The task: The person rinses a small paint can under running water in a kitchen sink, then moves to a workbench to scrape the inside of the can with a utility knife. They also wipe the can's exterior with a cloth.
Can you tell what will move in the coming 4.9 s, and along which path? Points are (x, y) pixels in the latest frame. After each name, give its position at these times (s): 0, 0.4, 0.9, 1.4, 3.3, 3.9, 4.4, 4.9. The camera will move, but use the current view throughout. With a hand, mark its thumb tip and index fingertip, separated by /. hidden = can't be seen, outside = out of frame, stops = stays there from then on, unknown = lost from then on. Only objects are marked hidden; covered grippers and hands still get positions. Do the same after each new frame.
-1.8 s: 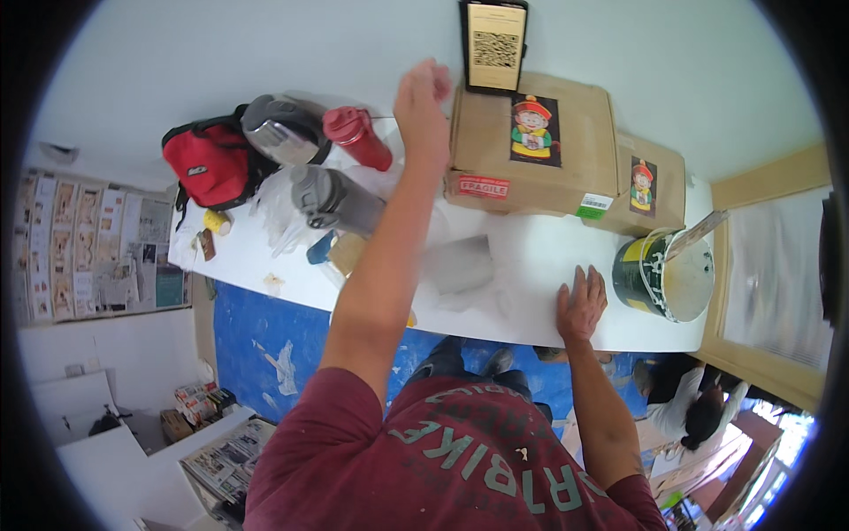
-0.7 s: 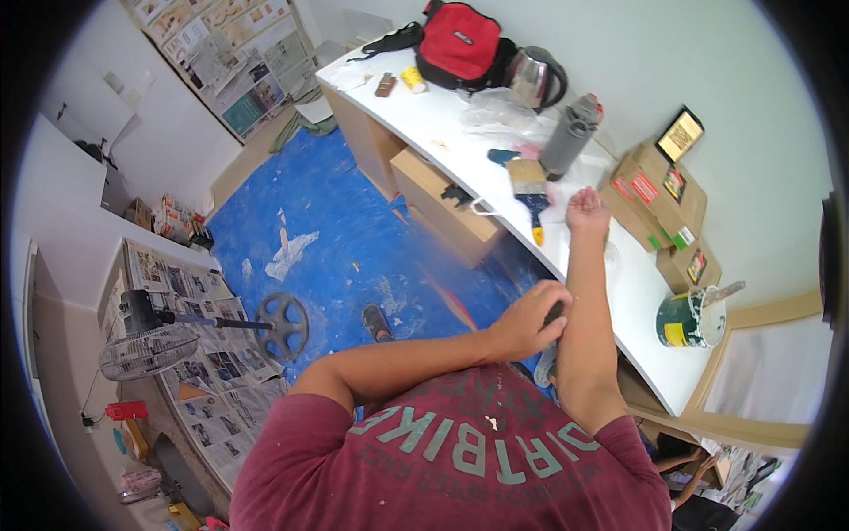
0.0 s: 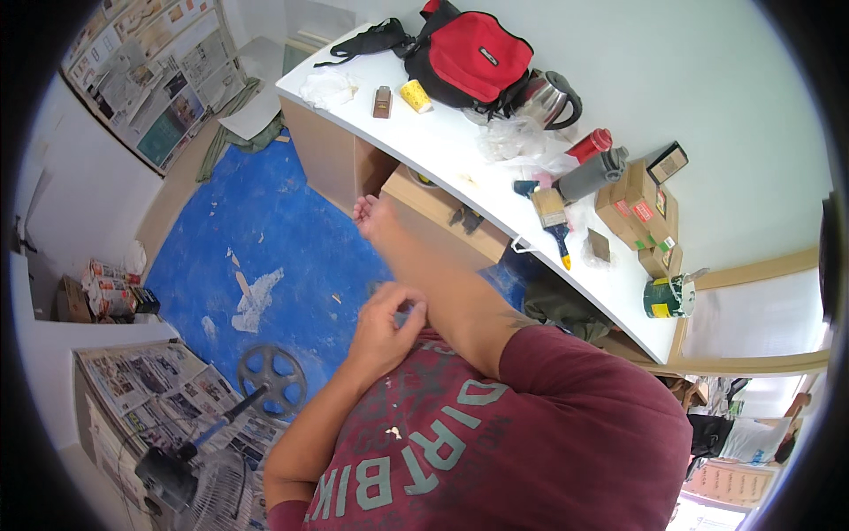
yellow paper cup: (417, 96) (417, 96) (414, 90) (449, 152) hidden hidden hidden hidden
left hand: (421, 311)/(419, 287) (261, 226)/(261, 222) (256, 166)/(260, 167) (232, 128)/(235, 126) (175, 262)/(189, 263) (147, 262)/(155, 268) (139, 273)/(152, 276) (138, 242)/(152, 247)
right hand: (380, 193)/(366, 195) (386, 102)/(402, 99) (409, 104)/(432, 98) (445, 156)/(465, 166) (192, 174)/(192, 176) (134, 218)/(139, 218) (59, 263)/(55, 272) unknown

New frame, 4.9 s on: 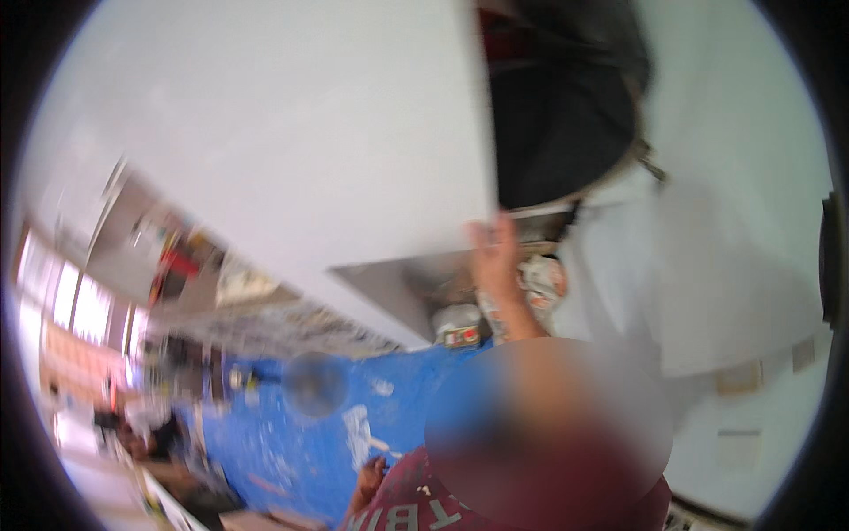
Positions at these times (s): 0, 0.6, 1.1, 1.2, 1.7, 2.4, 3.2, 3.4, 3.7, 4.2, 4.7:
white cabinet door: (371, 133) (412, 82) (412, 82) (412, 82) (412, 82) (412, 82) hidden hidden hidden hidden hidden
left hand: (383, 456)/(383, 455) outside (170, 508)/(172, 502) (149, 511)/(159, 501) (113, 436)/(117, 436) (107, 442)/(115, 444) (95, 415)/(99, 419) (85, 410)/(88, 413) (92, 417)/(91, 415) (90, 413)/(93, 415) (92, 408)/(96, 409)
right hand: (473, 226)/(488, 214) (385, 402)/(396, 385) (321, 400)/(329, 393) (316, 404)/(327, 400) (306, 392)/(317, 392) (280, 416)/(291, 422) (114, 386)/(116, 383) (96, 416)/(94, 414) (98, 419)/(98, 416) (94, 410)/(92, 410) (94, 403)/(96, 405)

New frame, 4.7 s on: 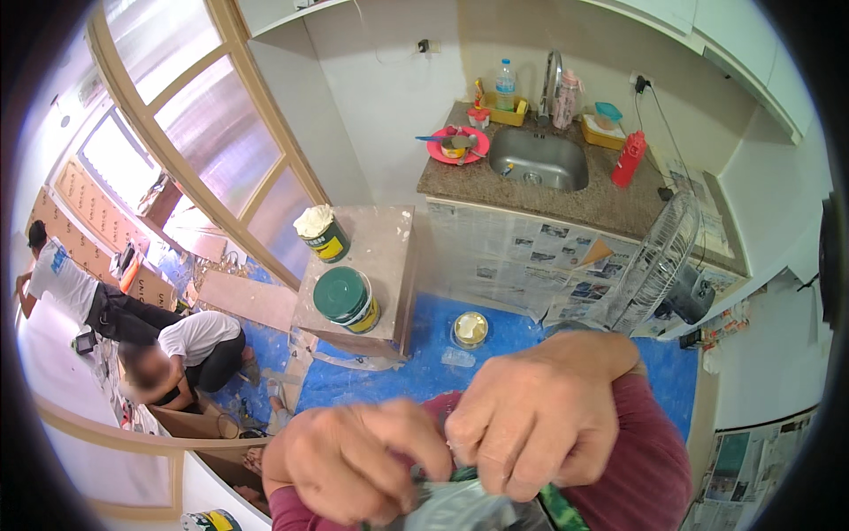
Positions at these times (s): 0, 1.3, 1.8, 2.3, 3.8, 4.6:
small yellow-labelled tin can: (455, 147) (455, 147) (455, 147) (455, 147) (505, 137) (529, 166)
left hand: (376, 515)/(375, 501) (438, 403)/(470, 377) (437, 199)/(445, 202) (431, 149)/(429, 139) (507, 155)/(491, 118) (531, 179)/(513, 152)

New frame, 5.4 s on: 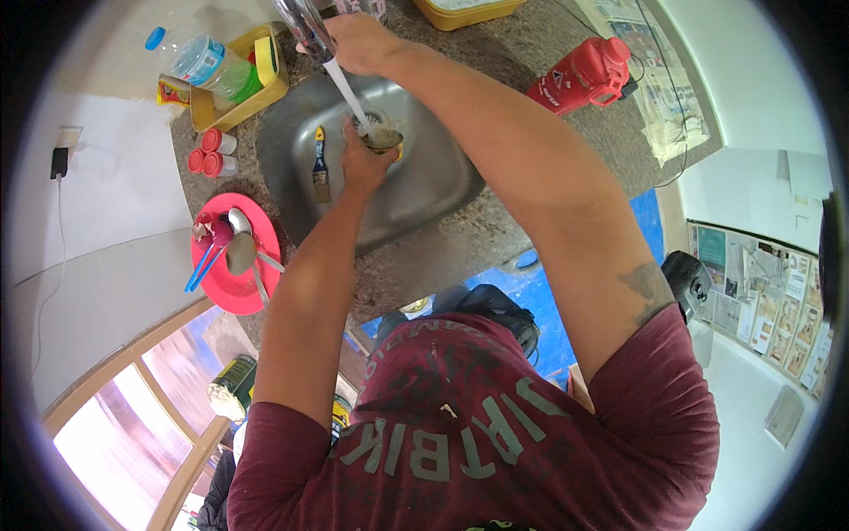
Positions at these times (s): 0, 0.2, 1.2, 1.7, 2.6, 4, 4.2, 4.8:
small yellow-labelled tin can: (382, 141) (374, 137) (386, 160) (374, 149) (381, 138) (377, 143) (370, 142) (383, 141)
left hand: (395, 150)/(343, 120) (394, 149)/(339, 123) (388, 146)/(365, 149) (386, 164)/(349, 131) (397, 153)/(366, 128) (392, 153)/(349, 130) (390, 150)/(342, 133) (392, 146)/(344, 135)

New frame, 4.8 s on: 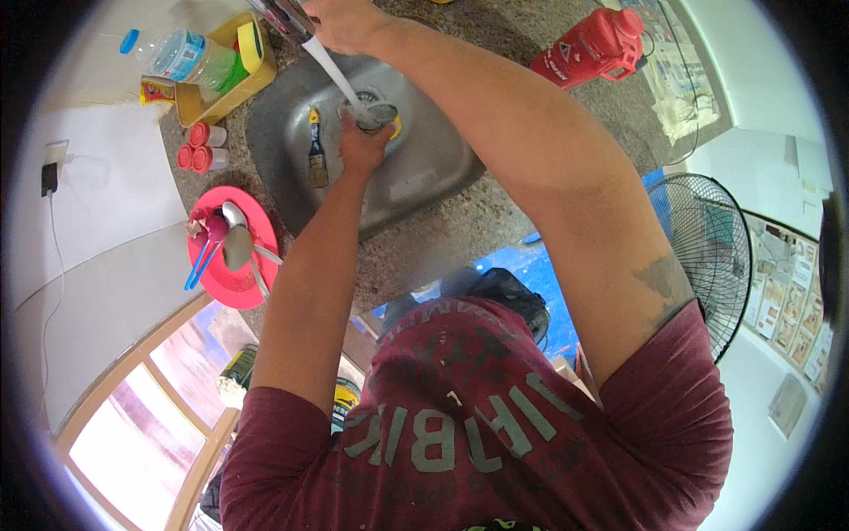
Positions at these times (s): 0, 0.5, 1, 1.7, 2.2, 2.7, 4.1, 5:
small yellow-labelled tin can: (379, 119) (358, 116) (363, 109) (381, 170) (375, 121) (377, 113) (380, 129) (372, 124)
left hand: (389, 124)/(339, 116) (378, 126)/(323, 103) (388, 125)/(334, 91) (391, 148)/(376, 162) (389, 138)/(355, 108) (395, 130)/(360, 107) (390, 131)/(354, 124) (391, 132)/(353, 119)

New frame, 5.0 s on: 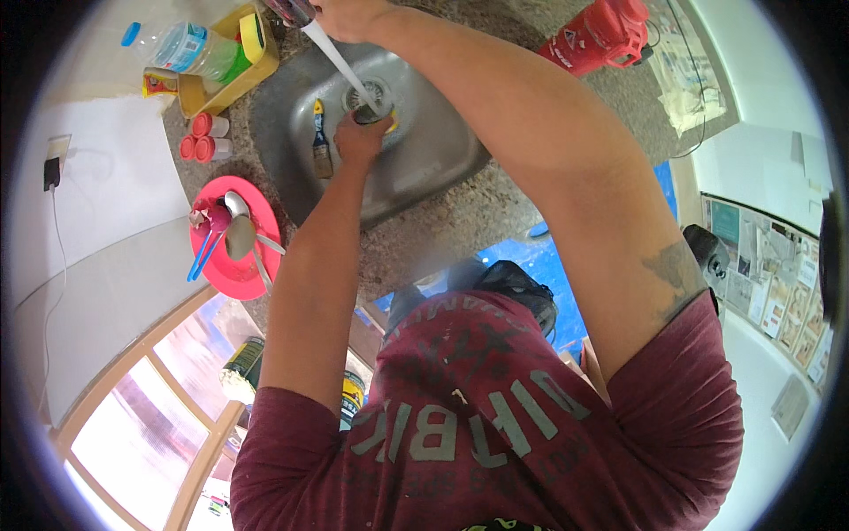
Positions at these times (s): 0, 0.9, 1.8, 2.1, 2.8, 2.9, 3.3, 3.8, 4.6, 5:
small yellow-labelled tin can: (375, 115) (374, 106) (390, 128) (376, 103) (372, 106) (372, 108) (376, 109) (373, 107) (369, 113) (389, 135)
left hand: (395, 124)/(357, 111) (394, 122)/(352, 98) (402, 121)/(371, 131) (397, 118)/(350, 98) (392, 122)/(349, 98) (393, 124)/(349, 100) (395, 125)/(353, 100) (396, 121)/(355, 100) (394, 118)/(355, 113) (387, 111)/(390, 136)

